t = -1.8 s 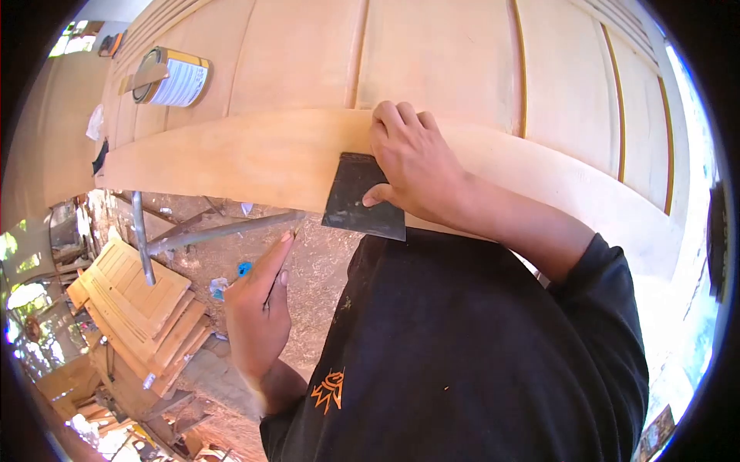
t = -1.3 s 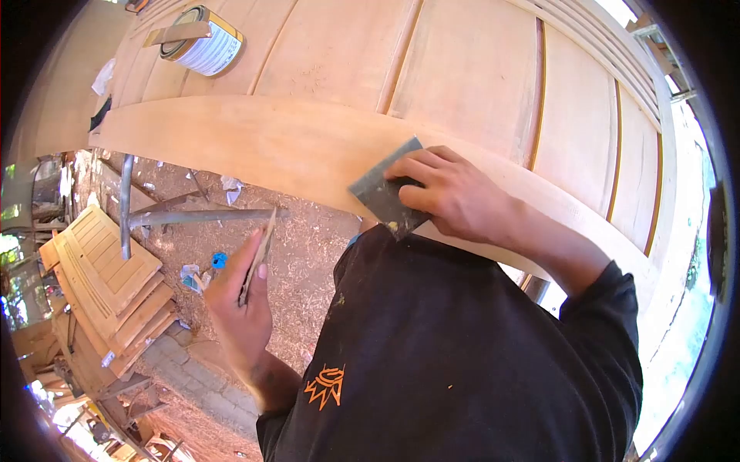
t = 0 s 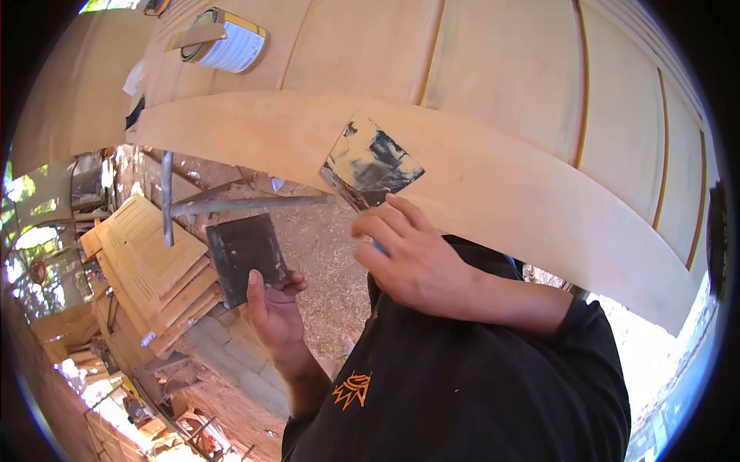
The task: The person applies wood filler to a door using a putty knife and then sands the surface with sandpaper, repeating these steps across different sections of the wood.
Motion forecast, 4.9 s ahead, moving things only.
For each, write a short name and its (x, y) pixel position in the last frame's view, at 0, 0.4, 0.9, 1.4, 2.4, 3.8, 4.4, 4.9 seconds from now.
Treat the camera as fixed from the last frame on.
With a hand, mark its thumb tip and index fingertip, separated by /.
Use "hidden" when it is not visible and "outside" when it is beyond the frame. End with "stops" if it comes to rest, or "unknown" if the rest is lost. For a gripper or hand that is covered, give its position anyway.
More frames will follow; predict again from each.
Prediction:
dark clean metal scraper blade: (247, 259) (198, 221) (198, 168) (219, 169) (330, 175) (351, 162) (341, 162) (352, 179)
putty-smeared scraper blade: (370, 165) (317, 175) (370, 181) (396, 198) (394, 204) (390, 210) (386, 210) (409, 221)
left hand: (246, 277)/(261, 256) (193, 240)/(205, 220) (180, 186)/(187, 154) (204, 181)/(201, 163) (321, 200)/(358, 187) (350, 190)/(386, 175) (333, 184)/(377, 176) (343, 204)/(385, 201)
right hand: (380, 270)/(358, 246) (347, 201)/(355, 181) (401, 207)/(400, 199) (411, 229)/(411, 237) (401, 204)/(393, 210) (391, 209)/(384, 226) (391, 211)/(385, 228) (426, 218)/(426, 239)

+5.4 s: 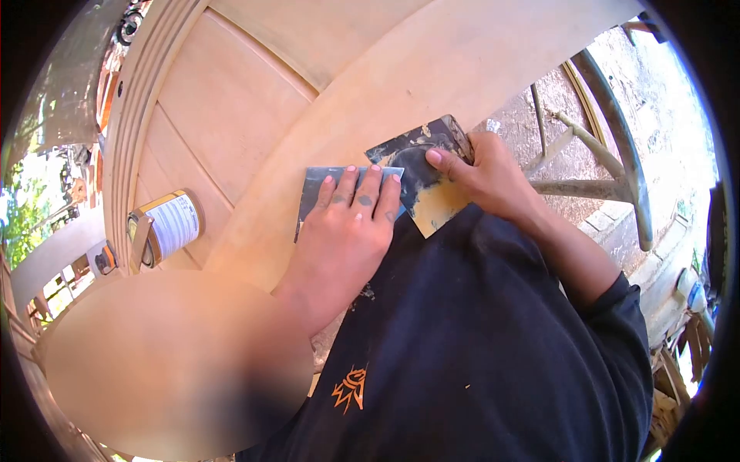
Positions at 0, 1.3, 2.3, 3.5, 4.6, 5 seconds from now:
dark clean metal scraper blade: (345, 199) (352, 171) (315, 251) (348, 197) (356, 181) (347, 182)
putty-smeared scraper blade: (422, 173) (415, 161) (424, 188) (386, 162) (391, 157) (387, 151)
left hand: (364, 218)/(389, 174) (354, 206)/(391, 159) (295, 270)/(323, 211) (349, 232)/(379, 182) (371, 217)/(392, 165) (366, 210)/(387, 162)
right hand: (428, 153)/(450, 166) (448, 130)/(436, 148) (469, 208)/(439, 221) (406, 159)/(403, 189) (404, 170)/(406, 196) (396, 176)/(401, 205)

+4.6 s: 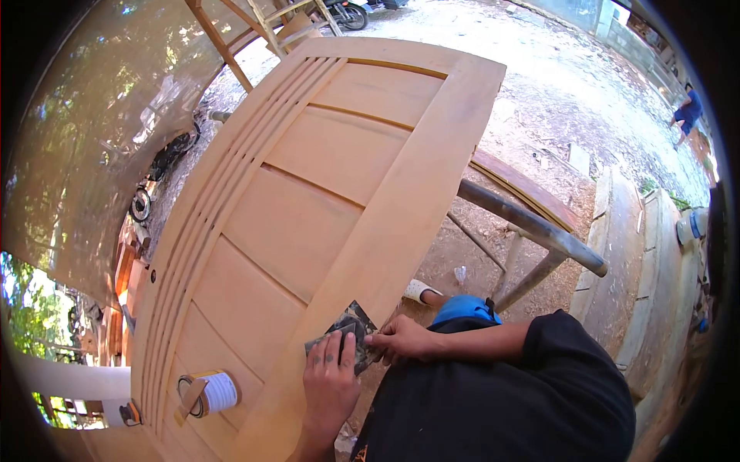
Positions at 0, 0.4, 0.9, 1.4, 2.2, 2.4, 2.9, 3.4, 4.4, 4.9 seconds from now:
putty-smeared scraper blade: (356, 333) (354, 329) (345, 336) stops
left hand: (349, 366)/(350, 336) (348, 365)/(352, 336) (361, 364)/(356, 334) (359, 357)/(355, 330) (359, 356)/(354, 330) (358, 354)/(353, 328) (357, 350)/(350, 321) (352, 359)/(351, 324) (353, 351)/(349, 323) (342, 355)/(351, 325)
right hand: (364, 338)/(374, 353) (362, 342)/(373, 359) (355, 346)/(362, 368) (357, 354)/(365, 374) stops

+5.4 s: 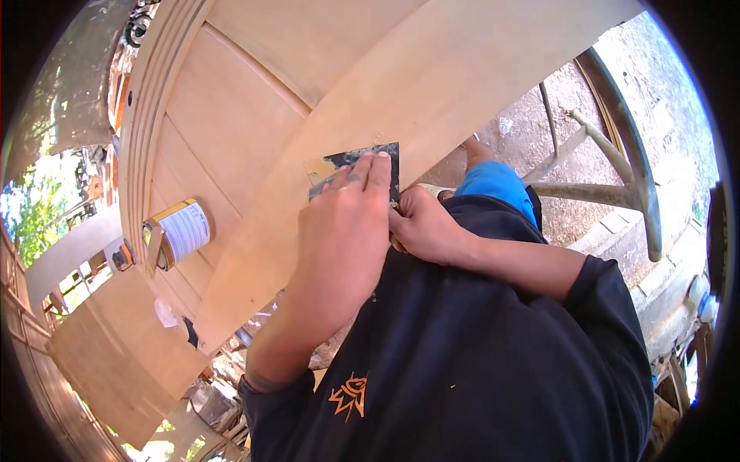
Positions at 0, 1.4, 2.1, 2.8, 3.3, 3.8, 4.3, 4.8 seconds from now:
dark clean metal scraper blade: (345, 193) (256, 264) (244, 303) (227, 290) hidden hidden hidden hidden
putty-smeared scraper blade: (356, 177) (372, 209) (396, 168) (572, 88) hidden hidden hidden hidden
left hand: (356, 208)/(378, 161) (265, 248)/(260, 204) (251, 297)/(233, 270) (242, 290)/(225, 259) (500, 29)/(464, 8) unknown
right hand: (371, 211)/(384, 239) (397, 250)/(406, 246) (423, 181)/(423, 208) (600, 116)/(587, 151) unknown

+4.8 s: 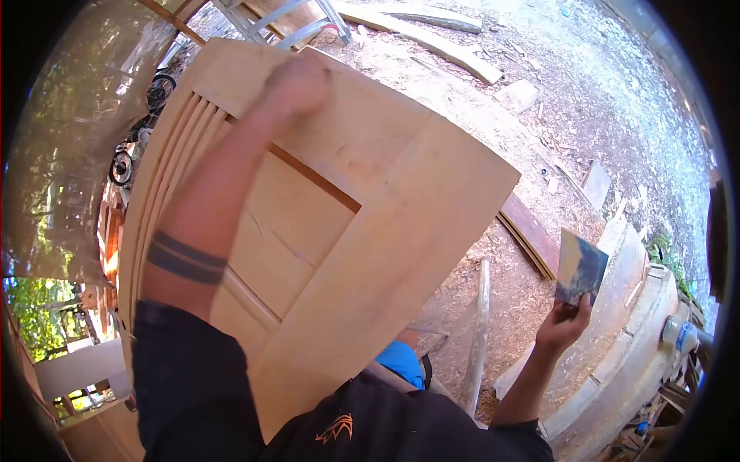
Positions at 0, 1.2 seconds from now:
putty-smeared scraper blade: (580, 268) (225, 407)
left hand: (318, 87)/(329, 76) (219, 443)/(217, 435)
right hand: (592, 294)/(586, 284) (240, 420)/(245, 420)

